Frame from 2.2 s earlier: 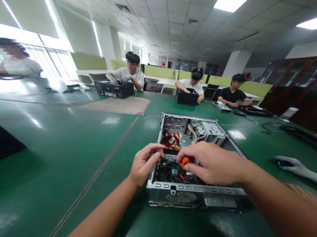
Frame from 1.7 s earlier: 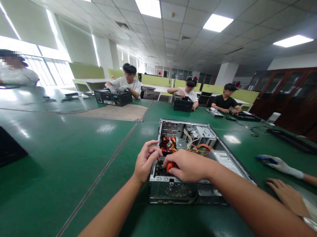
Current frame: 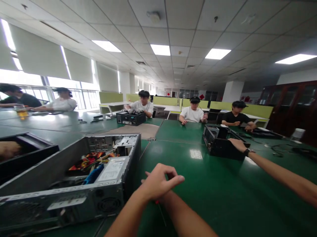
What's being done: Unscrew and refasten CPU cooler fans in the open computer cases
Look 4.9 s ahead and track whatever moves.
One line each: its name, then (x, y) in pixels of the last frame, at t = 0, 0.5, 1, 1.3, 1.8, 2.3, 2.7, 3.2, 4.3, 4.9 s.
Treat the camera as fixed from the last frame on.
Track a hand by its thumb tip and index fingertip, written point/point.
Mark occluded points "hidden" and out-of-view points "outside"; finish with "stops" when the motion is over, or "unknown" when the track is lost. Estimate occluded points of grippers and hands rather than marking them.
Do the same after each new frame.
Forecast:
orange and black screwdriver: (158, 203) (181, 212) (187, 216) (186, 214) (187, 215) (187, 214) (187, 214) hidden (261, 187) (203, 179)
black computer case with yellow-logo fan: (224, 141) (224, 141) (224, 141) (224, 141) (224, 141) (224, 141) (224, 141) (224, 141) (224, 192) (211, 206)
left hand: (183, 178)/(177, 187) (179, 176)/(176, 189) (178, 176)/(176, 188) (178, 176)/(176, 188) (179, 177)/(176, 188) (179, 177)/(176, 189) (179, 177)/(176, 189) (170, 166)/(169, 179) (197, 181)/(186, 191) (180, 206)/(172, 219)
right hand: (222, 137)/(221, 135) (181, 223)/(172, 204) (181, 215)/(172, 214) (181, 213)/(173, 211) (180, 212)/(173, 210) (181, 211)/(173, 209) (182, 211)/(174, 209) (272, 213)/(256, 202) (280, 192)/(262, 172) (207, 181)/(197, 172)

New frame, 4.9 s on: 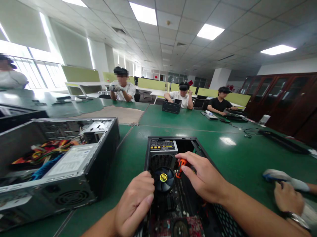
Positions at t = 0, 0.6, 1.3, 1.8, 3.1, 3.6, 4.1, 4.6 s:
orange and black screwdriver: (181, 166) (180, 169) (161, 166) (161, 168) hidden (151, 208) (138, 208) hidden
black computer case with yellow-logo fan: (183, 191) (183, 191) (183, 191) (183, 191) (196, 188) (57, 169) (56, 168) (44, 168)
left hand: (152, 199)/(143, 211) (152, 198)/(144, 212) (154, 198)/(144, 214) (154, 198)/(144, 216) (241, 226)/(221, 220) (228, 216)/(223, 212) (169, 155)/(168, 152) (122, 143)/(126, 144)
right hand: (185, 168)/(176, 160) (177, 171)/(174, 167) (163, 166)/(155, 162) (162, 167)/(155, 163) (249, 199)/(239, 194) (125, 184)/(130, 173) (124, 227)/(123, 213) (111, 207)/(122, 183)

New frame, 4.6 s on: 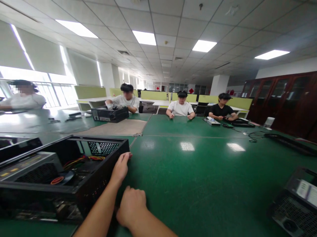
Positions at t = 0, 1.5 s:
black computer case with yellow-logo fan: (64, 176) (29, 183)
left hand: (128, 152)/(132, 153) (142, 160)/(144, 161)
right hand: (118, 216)/(128, 192) (142, 184)/(139, 183)

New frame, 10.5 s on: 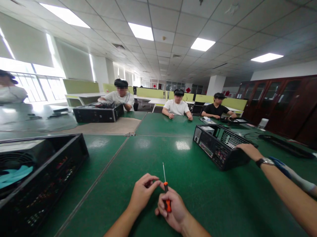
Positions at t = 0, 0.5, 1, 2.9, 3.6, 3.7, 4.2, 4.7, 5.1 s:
orange and black screwdriver: (166, 192) (166, 192) (166, 192) hidden (233, 164) (222, 168) (170, 188) (167, 192) (166, 194)
black computer case with dark blue fan: (222, 146) (222, 146) (222, 146) (222, 146) (211, 188) (199, 207) (168, 222) stops
left hand: (160, 181)/(159, 181) (160, 182)/(158, 182) (160, 181)/(156, 183) (155, 158)/(154, 158) (186, 172)/(176, 183) (170, 190)/(158, 201) (147, 169)/(141, 187) (142, 165)/(138, 187) (142, 166)/(137, 187)

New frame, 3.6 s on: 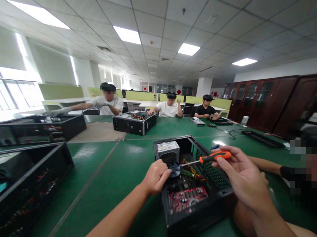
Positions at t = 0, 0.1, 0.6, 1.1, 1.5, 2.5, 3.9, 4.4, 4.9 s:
orange and black screwdriver: (208, 159) (198, 162) (155, 186) (153, 190) (151, 192) (128, 193) hidden hidden (143, 226)
black computer case with dark blue fan: (191, 181) (181, 198) (156, 219) (156, 219) (156, 219) (156, 219) (158, 205) (4, 207) (4, 207)
left hand: (171, 171)/(163, 182) (155, 188)/(146, 200) (134, 171)/(129, 189) (129, 169)/(126, 190) (129, 169)/(125, 190) (123, 168)/(119, 189) (152, 227)/(148, 204) outside/(152, 236) (159, 187)/(153, 192)
right hand: (220, 158)/(219, 150) (206, 159)/(203, 151) (156, 185)/(148, 182) (154, 190)/(147, 186) (152, 192)/(146, 188) (130, 195)/(122, 192) unknown

